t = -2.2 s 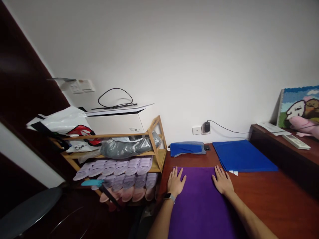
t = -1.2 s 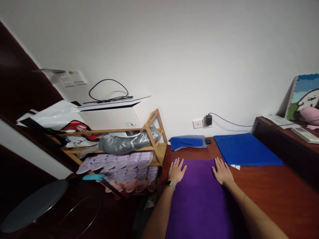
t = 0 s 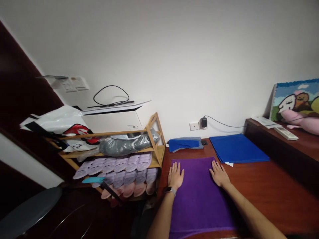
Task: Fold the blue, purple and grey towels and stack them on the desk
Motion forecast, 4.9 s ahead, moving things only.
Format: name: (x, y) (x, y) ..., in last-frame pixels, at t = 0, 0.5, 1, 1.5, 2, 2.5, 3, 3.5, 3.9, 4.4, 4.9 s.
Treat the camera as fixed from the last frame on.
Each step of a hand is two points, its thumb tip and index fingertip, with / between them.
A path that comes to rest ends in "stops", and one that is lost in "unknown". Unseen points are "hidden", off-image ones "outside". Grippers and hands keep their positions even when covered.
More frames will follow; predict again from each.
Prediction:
left hand: (182, 170)/(179, 163) (205, 174)/(202, 166) (181, 182)/(177, 173) (182, 183)/(179, 173) (197, 190)/(192, 179) (180, 194)/(175, 184) (220, 196)/(214, 183) (178, 206)/(174, 193) (180, 200)/(176, 188) (184, 194)/(182, 183) (196, 178)/(193, 169)
right hand: (210, 170)/(212, 163) (214, 175)/(215, 167) (214, 175)/(215, 167) (218, 187)/(218, 176) (218, 187)/(218, 176) (222, 196)/(222, 184) (222, 200)/(222, 187) (223, 201)/(223, 188) (224, 206)/(223, 191) (224, 212)/(223, 196) (223, 204)/(222, 190)

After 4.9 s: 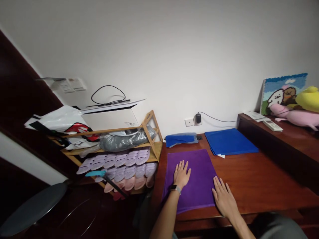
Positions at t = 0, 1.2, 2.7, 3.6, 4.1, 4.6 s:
left hand: (189, 169)/(187, 162) (177, 196)/(174, 184) (175, 180)/(170, 172) (185, 169)/(183, 162) (176, 170)/(172, 163) (202, 163)/(200, 157)
right hand: (213, 191)/(213, 179) (214, 197)/(215, 185) (208, 175)/(209, 167) (207, 170)/(208, 162) (204, 162)/(205, 156) (205, 163)/(205, 156)

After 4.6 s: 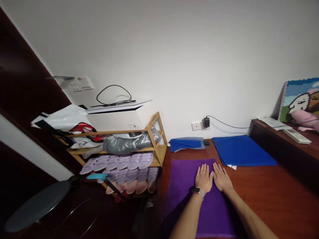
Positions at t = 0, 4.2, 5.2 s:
purple towel: (198, 195) (203, 200) (246, 123)
right hand: (213, 172)/(213, 164) (281, 238)/(258, 219) (287, 110)/(283, 109)

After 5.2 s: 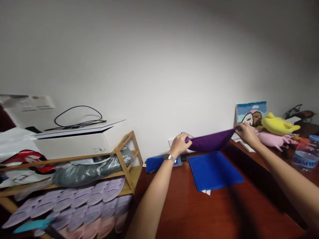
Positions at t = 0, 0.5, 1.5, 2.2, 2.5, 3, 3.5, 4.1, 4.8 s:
purple towel: (210, 141) (212, 167) (217, 174) stops
blue towel: (159, 163) (159, 163) (159, 163) (155, 160) (160, 206) outside outside outside outside
left hand: (188, 142)/(190, 141) (201, 187)/(203, 187) (152, 198)/(155, 194) (149, 199)/(153, 193) (147, 202)/(148, 193) outside/(155, 224) outside/(162, 226) outside/(169, 233) outside/(167, 232)
right hand: (235, 130)/(234, 129) (242, 176)/(241, 176) (195, 178)/(194, 175) (163, 151)/(166, 150) (153, 178)/(155, 174) (163, 238)/(163, 221) outside/(173, 229) outside outside/(165, 231)

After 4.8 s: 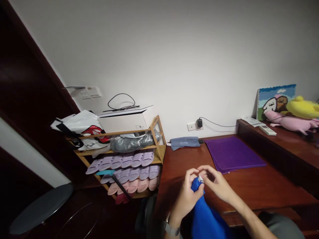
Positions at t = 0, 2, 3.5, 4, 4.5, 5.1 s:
blue towel: (206, 216) (218, 203) (214, 191) (213, 194) stops
left hand: (202, 183)/(199, 172) (155, 168)/(152, 168) (164, 192)/(168, 189) (173, 176)/(175, 168) stops
right hand: (201, 175)/(197, 173) (288, 155)/(293, 158) (269, 180)/(270, 181) (228, 148)/(230, 145) (231, 144)/(233, 142) (246, 194)/(244, 181)

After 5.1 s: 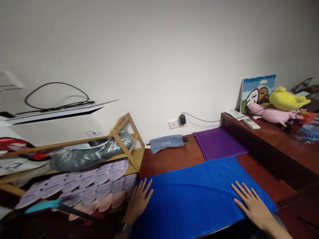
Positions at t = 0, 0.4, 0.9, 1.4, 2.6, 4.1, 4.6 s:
left hand: (150, 190)/(151, 180) (161, 185)/(160, 175) (164, 183)/(162, 174) (163, 183)/(160, 174) (147, 190)/(143, 182) (157, 185)/(157, 175) (157, 202)/(155, 190)
right hand: (234, 199)/(231, 184) (220, 170)/(218, 162) (198, 176)/(196, 166) (198, 176)/(196, 166) (231, 168)/(231, 161) (227, 171)/(226, 162) (226, 182)/(224, 172)

